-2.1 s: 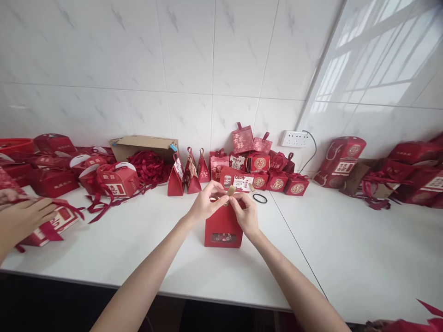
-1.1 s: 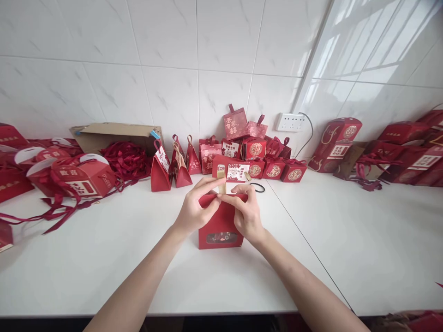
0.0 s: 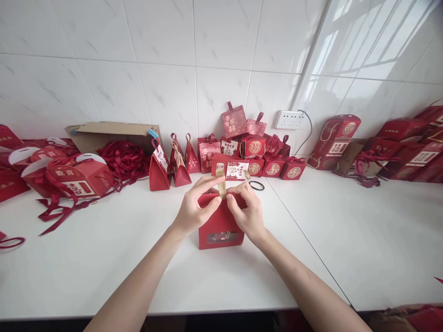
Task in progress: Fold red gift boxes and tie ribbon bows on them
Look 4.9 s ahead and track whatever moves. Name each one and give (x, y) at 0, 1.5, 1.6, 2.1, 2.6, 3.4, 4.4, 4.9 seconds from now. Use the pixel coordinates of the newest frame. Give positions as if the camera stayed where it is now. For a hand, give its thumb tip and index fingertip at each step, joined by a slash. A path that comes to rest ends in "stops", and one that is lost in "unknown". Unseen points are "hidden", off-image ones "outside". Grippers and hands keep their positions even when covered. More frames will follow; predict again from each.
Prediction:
left hand: (220, 197)/(227, 180) (221, 196)/(217, 187) (221, 197)/(217, 186) (221, 198)/(221, 198) stops
right hand: (230, 195)/(226, 198) (231, 196)/(230, 203) (231, 196)/(231, 203) (231, 198)/(231, 204) (233, 197)/(230, 202) (234, 199)/(230, 202) (238, 197)/(228, 201) (240, 198)/(228, 201)

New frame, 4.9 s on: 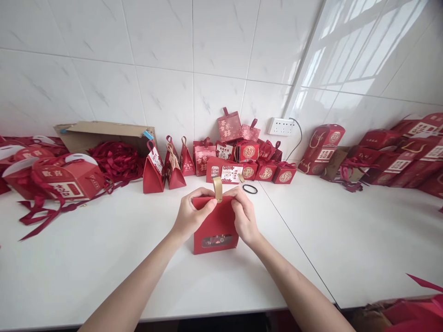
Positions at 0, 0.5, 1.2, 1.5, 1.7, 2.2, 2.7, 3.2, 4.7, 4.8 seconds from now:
red window gift box with gold strap: (215, 226) (213, 226) (216, 221) (217, 220) (225, 209) (223, 194) (224, 195) (227, 188) (211, 177) (217, 179)
left hand: (216, 200)/(216, 201) (215, 200)/(213, 203) (207, 198)/(210, 192) (211, 201)/(211, 197) (221, 207)/(214, 195) (217, 211)/(203, 184) (218, 212)/(201, 183) (220, 210)/(210, 180) (199, 191)/(198, 187) (204, 190)/(204, 189)
right hand: (234, 200)/(222, 203) (230, 203)/(221, 202) (228, 201)/(232, 187) (229, 198)/(234, 187) (243, 187)/(245, 187) (255, 182)/(253, 183) (253, 182)/(253, 181) (246, 185)/(243, 188) (227, 193)/(220, 192) (224, 198)/(216, 191)

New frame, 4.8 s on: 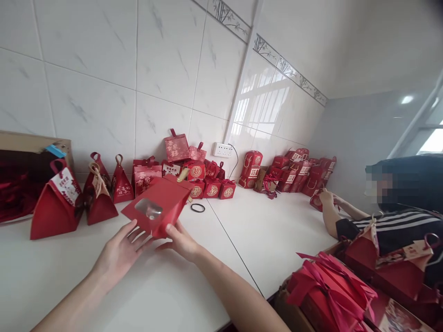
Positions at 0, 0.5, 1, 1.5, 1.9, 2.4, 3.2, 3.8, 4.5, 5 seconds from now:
red window gift box with gold strap: (159, 205) (170, 207) (165, 213) (160, 231) (161, 244) (147, 265) (150, 266) stops
left hand: (142, 220)/(142, 219) (134, 219)/(139, 217) (154, 238)/(147, 221) (142, 226)/(141, 218) (153, 235)/(148, 224) (148, 231)/(145, 229) (150, 231)/(157, 225) stops
right hand: (166, 226)/(159, 219) (179, 213)/(167, 218) (171, 234)/(173, 215) (173, 237)/(168, 222) (178, 216)/(174, 216) (164, 230)/(160, 235) (163, 228)/(160, 232) stops

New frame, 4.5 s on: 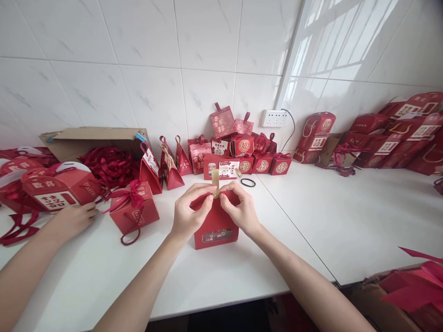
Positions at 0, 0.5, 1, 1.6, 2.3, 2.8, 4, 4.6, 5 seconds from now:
red window gift box with gold strap: (216, 223) (216, 223) (216, 223) (216, 222) (254, 246) (359, 331) hidden hidden hidden
left hand: (211, 195)/(217, 190) (211, 194)/(218, 188) (211, 194)/(217, 189) (212, 196)/(211, 182) (227, 278)/(211, 226) outside/(296, 277) unknown
right hand: (221, 194)/(220, 196) (222, 194)/(220, 196) (222, 194)/(220, 197) (222, 195)/(221, 196) (272, 248)/(269, 229) outside/(368, 304) outside unknown

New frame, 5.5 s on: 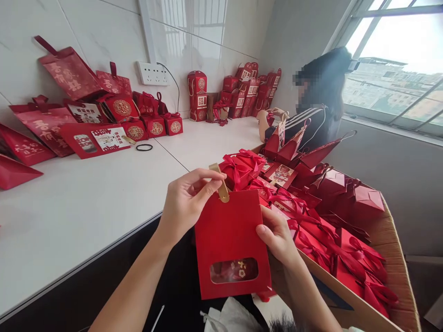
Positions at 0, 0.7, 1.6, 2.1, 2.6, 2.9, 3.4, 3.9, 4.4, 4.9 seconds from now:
red window gift box with gold strap: (232, 243) (233, 247) (224, 245) (217, 243) (233, 245) (242, 250) (275, 252) (281, 273) (255, 276) (235, 237)
left hand: (221, 183)/(221, 181) (222, 202)/(235, 178) unknown
right hand: (255, 224)/(239, 219) (257, 214)/(246, 205) unknown

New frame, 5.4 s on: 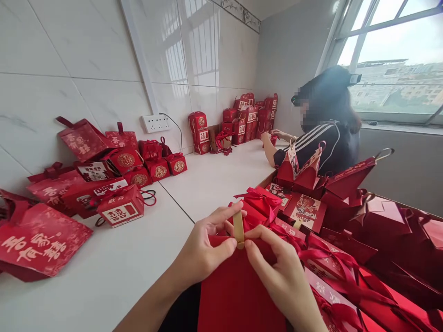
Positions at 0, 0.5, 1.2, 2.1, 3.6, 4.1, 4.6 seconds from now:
red window gift box with gold strap: (234, 295) (207, 281) (165, 304) (167, 310) (209, 246) (242, 224) (233, 241)
left hand: (234, 239)/(243, 201) (209, 223)/(224, 188) (181, 239)/(198, 194) (184, 244)/(201, 197) (181, 219)/(181, 172) (206, 250)/(198, 188) (189, 258)/(214, 213)
right hand: (245, 239)/(240, 247) (225, 225)/(218, 228) (198, 241)/(192, 245) (201, 247)/(191, 249) (255, 216)/(255, 215) (297, 214)/(290, 202) (286, 227)/(286, 212)

